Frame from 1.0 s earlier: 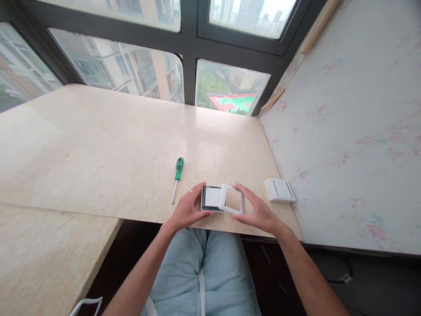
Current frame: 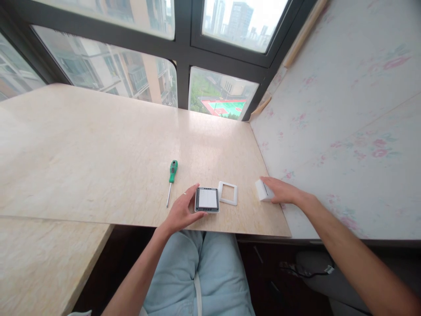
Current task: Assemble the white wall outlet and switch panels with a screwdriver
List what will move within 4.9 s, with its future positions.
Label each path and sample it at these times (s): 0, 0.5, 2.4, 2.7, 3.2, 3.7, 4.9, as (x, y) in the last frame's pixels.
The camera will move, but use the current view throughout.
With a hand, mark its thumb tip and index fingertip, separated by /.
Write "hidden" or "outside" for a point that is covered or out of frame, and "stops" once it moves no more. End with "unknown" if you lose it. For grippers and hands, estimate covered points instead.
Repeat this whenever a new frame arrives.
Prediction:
white wall outlet box: (266, 190) (259, 205) (255, 209) (256, 211) (256, 212) (255, 215) (254, 212)
thin white square cover frame: (270, 189) (264, 204) (260, 207) (261, 209) (261, 212) (261, 214) (258, 210)
left hand: (206, 211)/(200, 184) (242, 236)/(234, 211) (266, 231)/(256, 201) (268, 233)/(257, 202) (267, 236)/(255, 200) (265, 239)/(256, 202) (266, 235)/(254, 199)
right hand: (271, 201)/(257, 180) (261, 211)/(251, 191) (265, 220)/(245, 203) (265, 220)/(245, 201) (264, 222)/(247, 198) (263, 225)/(249, 201) (267, 223)/(247, 201)

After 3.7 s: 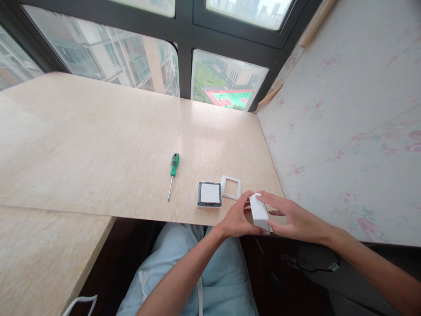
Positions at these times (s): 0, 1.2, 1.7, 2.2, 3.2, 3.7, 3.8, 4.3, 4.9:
white wall outlet box: (259, 212) (260, 209) (263, 210) (262, 208) (263, 205) (265, 202) (264, 202) (261, 203) (269, 203)
thin white square cover frame: (266, 212) (263, 207) (264, 208) (269, 206) (271, 208) (277, 206) (278, 206) (278, 204) (294, 184)
right hand: (268, 222)/(253, 197) (272, 220)/(251, 197) (272, 218)/(253, 196) (274, 215)/(258, 191) (274, 224)/(256, 195) (279, 222)/(261, 197) (280, 221)/(263, 197) (282, 215)/(269, 194) (298, 184)/(297, 186)

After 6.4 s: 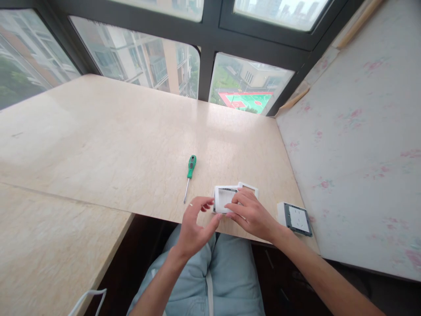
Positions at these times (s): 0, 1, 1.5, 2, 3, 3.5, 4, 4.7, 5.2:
left hand: (218, 217)/(218, 210) (225, 213)/(223, 181) (224, 218)/(223, 183) (222, 216)/(223, 184) (220, 215)/(223, 186) (221, 214)/(224, 186) (222, 215)/(221, 184) stops
right hand: (228, 213)/(226, 212) (231, 217)/(233, 184) (236, 214)/(231, 185) (235, 215)/(230, 186) (235, 214)/(226, 188) (237, 212)/(226, 189) (236, 213)/(226, 187) (229, 216)/(233, 184) (228, 217)/(229, 187)

